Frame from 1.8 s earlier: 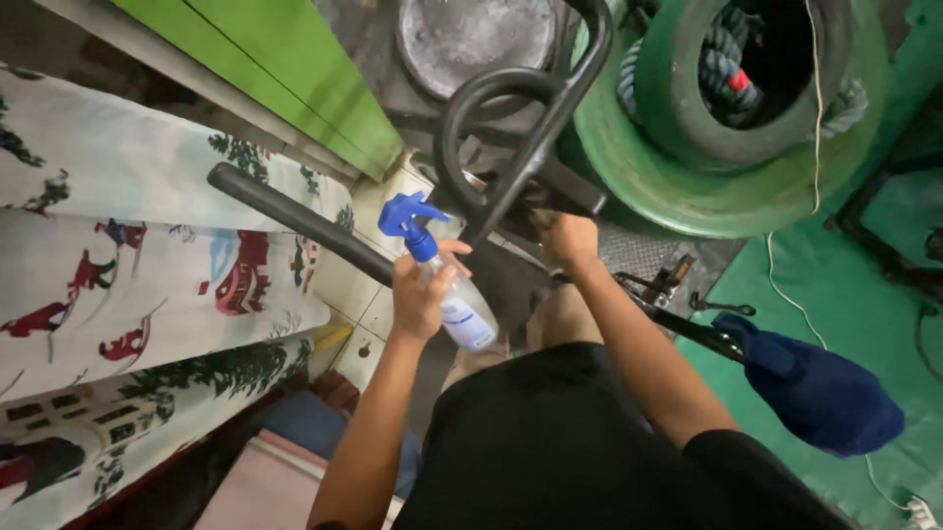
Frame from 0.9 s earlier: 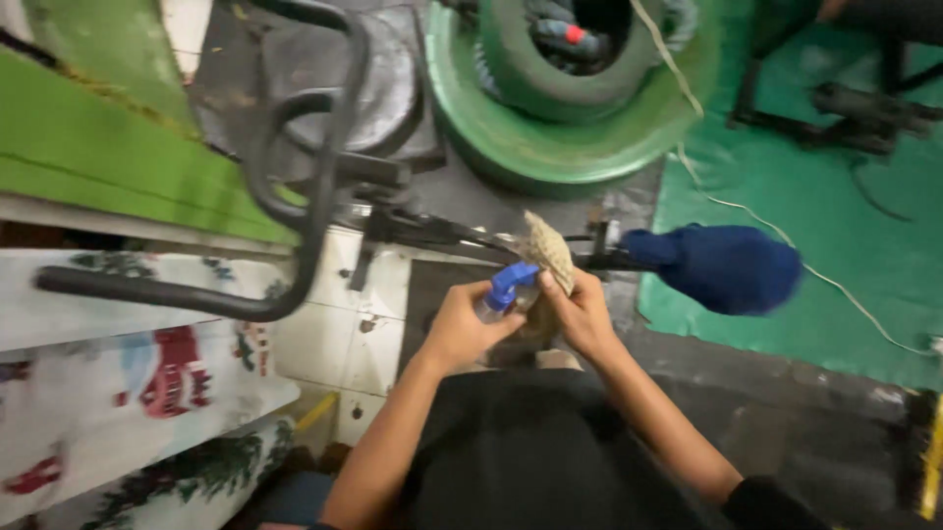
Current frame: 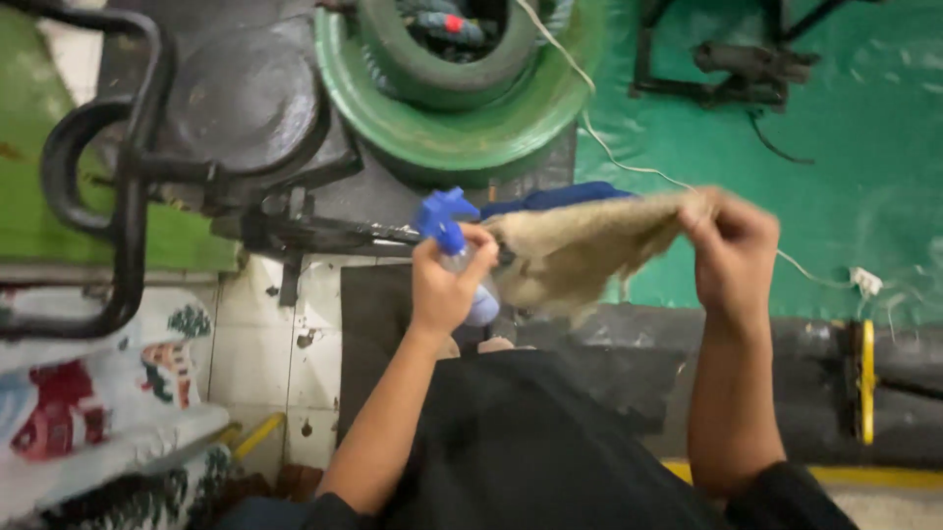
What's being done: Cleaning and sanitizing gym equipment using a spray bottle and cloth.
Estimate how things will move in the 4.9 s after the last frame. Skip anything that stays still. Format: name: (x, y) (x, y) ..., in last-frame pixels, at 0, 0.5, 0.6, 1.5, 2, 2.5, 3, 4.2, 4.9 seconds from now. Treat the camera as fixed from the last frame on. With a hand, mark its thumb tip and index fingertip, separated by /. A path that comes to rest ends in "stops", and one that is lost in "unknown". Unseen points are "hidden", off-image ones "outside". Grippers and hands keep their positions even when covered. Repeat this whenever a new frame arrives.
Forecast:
clear spray bottle with blue trigger: (458, 262) (378, 260) (364, 254) (441, 247) (507, 297) (489, 268) (447, 242) (656, 340) (613, 330)
beige knitted cloth: (582, 250) (588, 210) (582, 209) (593, 218) (699, 267) (621, 252) (602, 212) (683, 331) (686, 337)
left hand: (491, 247)/(488, 244) (411, 254)/(407, 245) (396, 249)/(393, 241) (474, 241)/(469, 230) (536, 285)/(528, 272) (516, 257)/(507, 248) (474, 233)/(466, 223) (673, 358)/(658, 308) (637, 332)/(627, 323)
right hand: (679, 215)/(676, 218) (569, 226)/(575, 210) (573, 223)/(580, 214) (590, 283)/(591, 278) (750, 239)/(737, 250) (590, 298)/(583, 253) (565, 235)/(585, 195) (680, 346)/(670, 317) (710, 361)/(722, 350)

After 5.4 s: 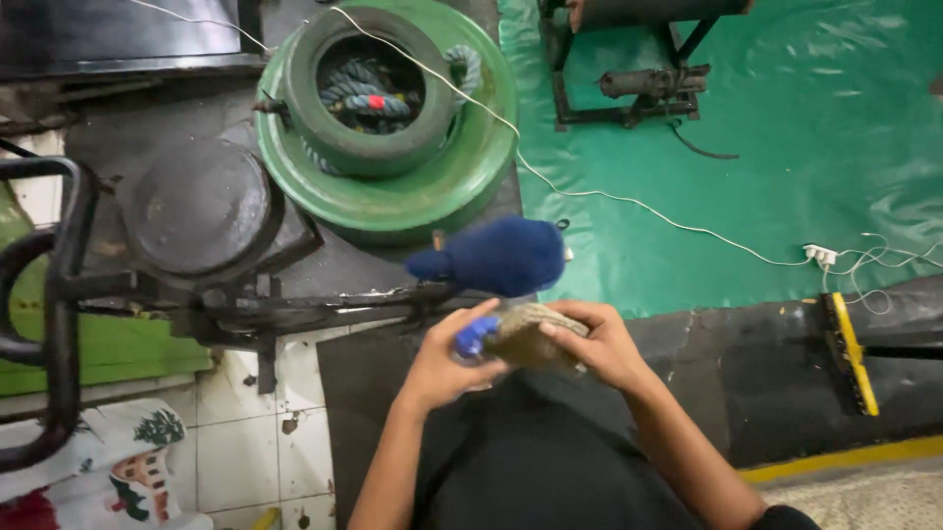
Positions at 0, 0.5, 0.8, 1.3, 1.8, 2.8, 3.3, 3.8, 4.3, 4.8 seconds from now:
clear spray bottle with blue trigger: (473, 344) (438, 331) (436, 347) (436, 323) (385, 180) (418, 384) (420, 242) (406, 305) (403, 306) (347, 292)
beige knitted cloth: (533, 336) (488, 323) (485, 326) (512, 300) (522, 183) (490, 317) (498, 259) (499, 257) (506, 258) (498, 269)
left hand: (505, 369)/(499, 304) (451, 345)/(454, 313) (467, 374)/(470, 328) (442, 333)/(441, 317) (404, 176)/(393, 153) (418, 397)/(412, 392) (433, 251)/(422, 244) (433, 289)/(414, 296) (422, 288)/(411, 288) (380, 285)/(371, 252)
right hand: (547, 332)/(540, 316) (490, 343)/(505, 290) (482, 330)/(491, 278) (526, 309)/(539, 281) (675, 155)/(701, 128) (561, 425)/(575, 427) (562, 265)/(571, 269) (550, 298)/(558, 291) (587, 287)/(587, 289) (635, 262)/(642, 242)

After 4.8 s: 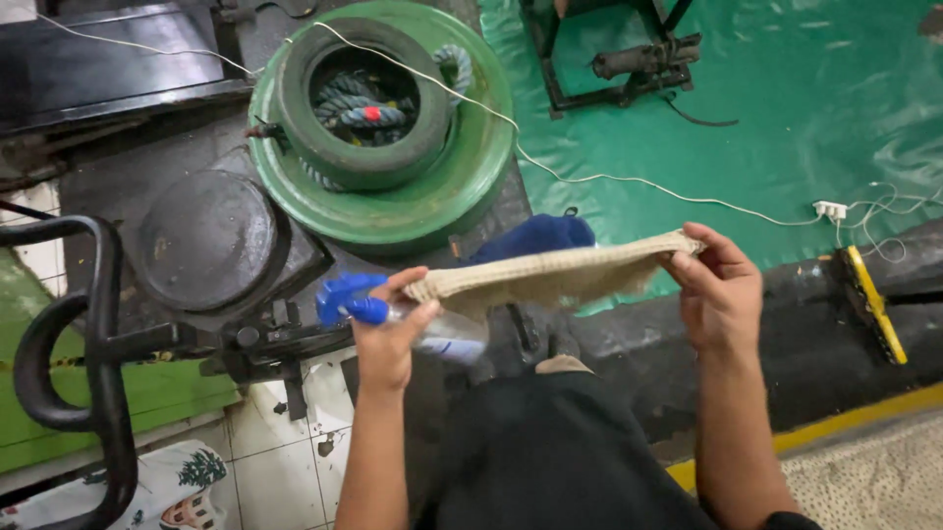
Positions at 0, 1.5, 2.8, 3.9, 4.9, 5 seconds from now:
clear spray bottle with blue trigger: (404, 319) (496, 350) (537, 295) (609, 262) (528, 255) (519, 253)
beige knitted cloth: (553, 275) (474, 288) (720, 289) (659, 233) (563, 249) (579, 263)
left hand: (436, 307)/(422, 275) (524, 357)/(526, 331) (556, 276)/(557, 265) (606, 215)/(603, 238) (525, 228)/(515, 221) (519, 230)/(512, 223)
right hand: (691, 251)/(695, 230) (509, 325)/(512, 317) (722, 242)/(678, 239) (678, 214)/(656, 217) (570, 239)/(574, 251) (566, 251)/(578, 266)

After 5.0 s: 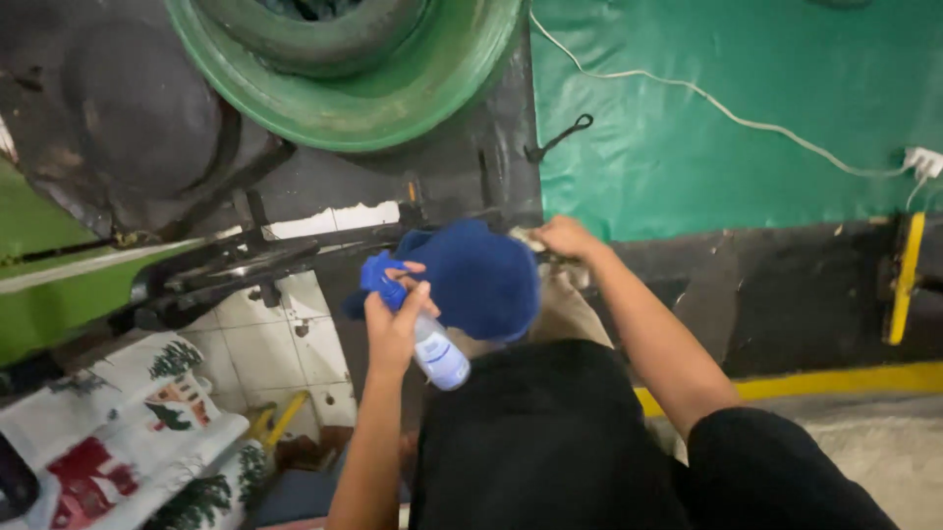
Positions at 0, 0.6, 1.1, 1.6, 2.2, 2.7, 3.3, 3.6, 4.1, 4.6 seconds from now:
clear spray bottle with blue trigger: (418, 321) (373, 340) (370, 330) (369, 329) (263, 437) (239, 430) (227, 380) (199, 380) (208, 369) (215, 364)
beige knitted cloth: (542, 250) (466, 218) (497, 228) (485, 219) (519, 332) (315, 307) (328, 229) (251, 257) (267, 253) (390, 234)
left hand: (425, 286)/(420, 271) (384, 304)/(379, 310) (371, 298)/(369, 304) (364, 298)/(362, 301) (268, 417)/(267, 413) (247, 411)/(247, 406) (242, 365)/(242, 359) (214, 370)/(214, 363) (224, 363)/(225, 354) (233, 359)/(235, 350)
right hand: (529, 237)/(542, 251) (507, 224)/(492, 231) (523, 241)/(521, 256) (518, 245)/(516, 247) (512, 317)/(525, 328) (325, 278)/(310, 279) (329, 242)/(333, 243) (235, 273)/(249, 276) (248, 272)/(263, 280) (384, 246)/(390, 242)

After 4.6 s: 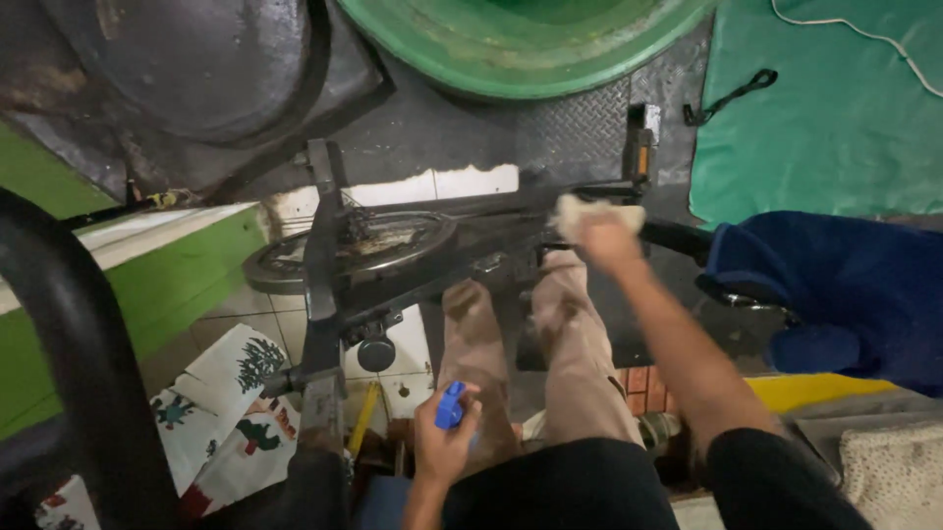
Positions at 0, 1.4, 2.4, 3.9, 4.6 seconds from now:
clear spray bottle with blue trigger: (452, 414) (420, 419) (430, 423) (428, 392) (478, 405)
beige knitted cloth: (594, 218) (432, 255) (474, 289) hidden (512, 236)
left hand: (478, 406)/(476, 392) (443, 413)/(440, 404) (453, 417)/(449, 403) (469, 392)/(449, 383) (497, 396)/(490, 387)
right hand: (584, 234)/(589, 228) (424, 283)/(432, 262) (493, 270)/(478, 276) (288, 237)/(298, 251) (521, 260)/(528, 260)

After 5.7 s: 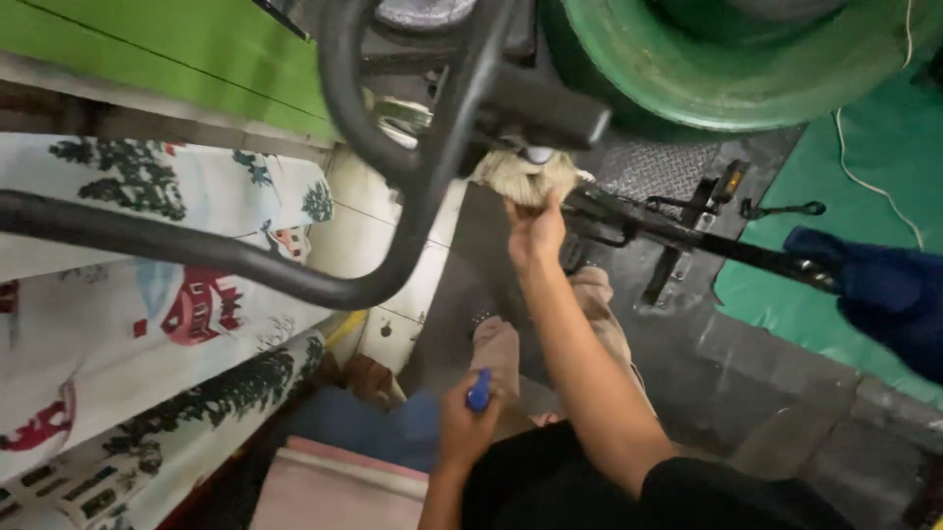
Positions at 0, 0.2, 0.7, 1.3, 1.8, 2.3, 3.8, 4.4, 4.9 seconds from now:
clear spray bottle with blue trigger: (477, 395) (432, 420) (419, 432) (464, 424) (567, 418) (571, 465) outside outside outside
beige knitted cloth: (525, 177) (505, 172) (477, 161) (577, 190) (541, 163) (631, 384) outside outside outside
left hand: (499, 391)/(494, 384) (451, 417)/(448, 407) (436, 430)/(433, 422) (485, 422)/(480, 410) (587, 414)/(579, 407) (607, 471)/(594, 433) outside outside outside
right hand: (556, 190)/(538, 178) (513, 174)/(502, 164) (470, 212)/(453, 191) (589, 204)/(590, 200) (554, 212)/(543, 192) (656, 370)/(638, 377) outside outside outside

